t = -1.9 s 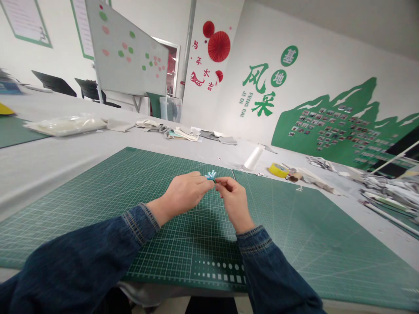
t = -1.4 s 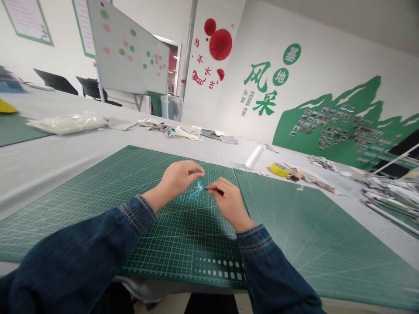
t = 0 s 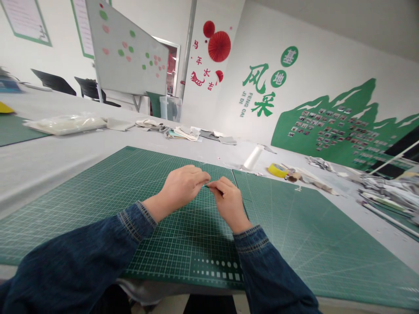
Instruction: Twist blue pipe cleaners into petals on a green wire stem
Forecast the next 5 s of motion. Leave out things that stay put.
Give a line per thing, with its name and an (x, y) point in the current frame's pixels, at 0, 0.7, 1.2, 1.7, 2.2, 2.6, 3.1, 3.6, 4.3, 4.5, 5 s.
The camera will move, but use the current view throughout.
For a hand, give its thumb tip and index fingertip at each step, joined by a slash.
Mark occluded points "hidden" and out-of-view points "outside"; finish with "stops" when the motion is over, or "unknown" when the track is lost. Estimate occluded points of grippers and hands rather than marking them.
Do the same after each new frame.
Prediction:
blue pipe-cleaner flower on green wire stem: (207, 185) (209, 178) (211, 177) (211, 176) (196, 192) (192, 195) (214, 175) (210, 177) (193, 198) (202, 184) (211, 177)
left hand: (205, 180)/(207, 182) (206, 187)/(205, 188) (210, 186)/(209, 187) (210, 187)/(211, 188) (201, 180)/(203, 182) (199, 185)/(200, 186) (209, 187)/(209, 189) (209, 185)/(208, 185) (198, 185)/(200, 185) (201, 187)/(201, 188) (208, 188)/(208, 190)
right hand: (213, 187)/(206, 188) (213, 187)/(212, 186) (214, 185)/(214, 181) (217, 184)/(215, 184) (209, 190)/(204, 194) (205, 193)/(202, 194) (217, 183)/(217, 182) (217, 185)/(213, 183) (206, 194)/(200, 196) (210, 189)/(208, 188) (217, 184)/(214, 181)

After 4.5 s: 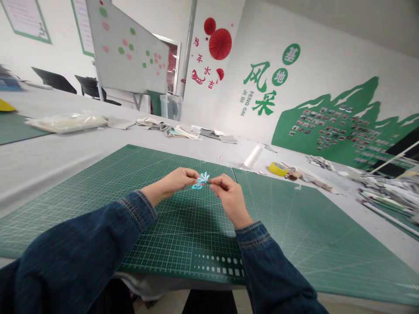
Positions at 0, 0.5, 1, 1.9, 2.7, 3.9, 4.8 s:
blue pipe-cleaner flower on green wire stem: (203, 181) (212, 174) (209, 182) (214, 173) (194, 194) (201, 188) (212, 173)
right hand: (211, 186)/(209, 185) (218, 181)/(215, 178) (214, 183)/(208, 185) (218, 181)/(217, 179) (207, 191)/(204, 193) (215, 185)/(209, 189) (216, 182)/(216, 177)

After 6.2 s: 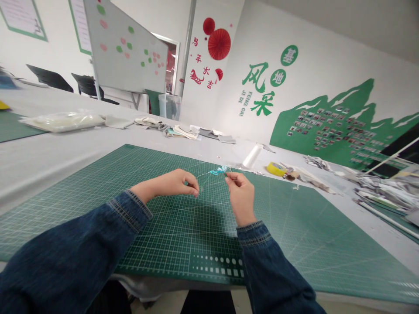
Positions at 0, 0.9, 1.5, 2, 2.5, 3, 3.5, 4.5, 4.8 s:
blue pipe-cleaner flower on green wire stem: (220, 172) (218, 173) (210, 176) (209, 176) (218, 172) stops
small tangle of thin white thread: (201, 188) (191, 175) (203, 198) (203, 198) (203, 198) (203, 198) (211, 195) hidden hidden
left hand: (196, 193)/(197, 197) (163, 176)/(166, 180) (192, 179)/(204, 169) (197, 170)/(196, 177) (196, 175)/(196, 181) (190, 179)/(192, 179) (208, 193)/(213, 193) (202, 186)/(205, 188) (206, 202)/(210, 205)
right hand: (227, 178)/(225, 175) (228, 179)/(224, 177) (219, 181)/(216, 179) (215, 183)/(214, 180) (219, 181)/(219, 178) (220, 181)/(220, 177) stops

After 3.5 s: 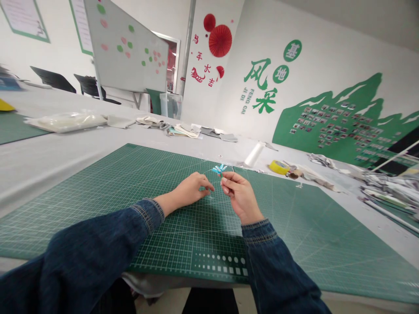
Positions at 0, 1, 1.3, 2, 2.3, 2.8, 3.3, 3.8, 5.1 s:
blue pipe-cleaner flower on green wire stem: (219, 170) (219, 170) (222, 170) (233, 168) (237, 167) (245, 165) (235, 163) (217, 171) (277, 162)
small tangle of thin white thread: (213, 194) hidden hidden (211, 184) (200, 166) (180, 161) (194, 163) (210, 177) (148, 157)
left hand: (210, 192)/(215, 192) (204, 185)/(206, 186) (208, 201)/(212, 204) (207, 184)/(207, 186) (198, 168)/(198, 168) (183, 160)/(180, 161) (194, 164)/(191, 164) (207, 177)/(206, 177) (148, 161)/(148, 160)
right hand: (222, 180)/(222, 176) (223, 179)/(223, 176) (224, 178)/(225, 175) (233, 177)/(235, 174) (237, 176)/(240, 174) (244, 175)/(247, 173) (234, 174)/(235, 169) (219, 182)/(220, 177) (264, 169)/(271, 166)

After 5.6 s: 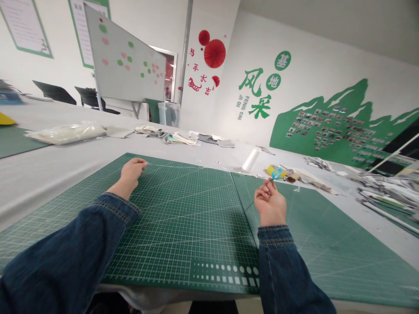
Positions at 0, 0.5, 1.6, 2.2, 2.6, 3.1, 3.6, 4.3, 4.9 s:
blue pipe-cleaner flower on green wire stem: (276, 174) (274, 173) (255, 166) (264, 168) (214, 182) (233, 171) (253, 167) (229, 173) (238, 172)
small tangle of thin white thread: (147, 164) (149, 169) hidden (163, 182) (172, 182) (183, 182) (192, 182) (191, 173) (176, 177)
left hand: (149, 165)/(146, 165) (151, 168)/(148, 168) (231, 209)/(232, 184) (175, 161)/(176, 170) (202, 184)/(201, 193) (201, 184)/(200, 194) (190, 185)/(189, 191) (183, 164)/(180, 173) (181, 165)/(175, 172)
right hand: (266, 181)/(272, 181) (265, 181)/(270, 180) (249, 177)/(252, 172) (256, 178)/(261, 174) (216, 192)/(217, 189) (228, 180)/(231, 177) (243, 176)/(250, 173) (228, 183)/(231, 181) (237, 182)/(241, 179)

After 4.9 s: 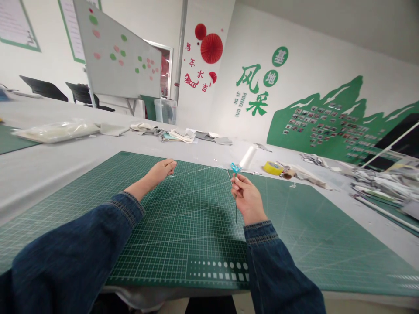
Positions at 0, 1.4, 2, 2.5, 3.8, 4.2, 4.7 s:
blue pipe-cleaner flower on green wire stem: (235, 169) (231, 165) (231, 164) (231, 164) (234, 164) (224, 168) (206, 169)
left hand: (177, 163)/(171, 170) (209, 162)/(210, 160) (222, 165)/(223, 163) (214, 167)/(215, 167) (218, 168)/(225, 160) (216, 180)/(219, 176) (210, 184)/(208, 184)
right hand: (234, 179)/(238, 176) (232, 173)/(232, 172) (232, 171)/(233, 171) (233, 171)/(234, 171) (234, 171)/(235, 171) (223, 175)/(225, 174) (206, 177)/(209, 175)

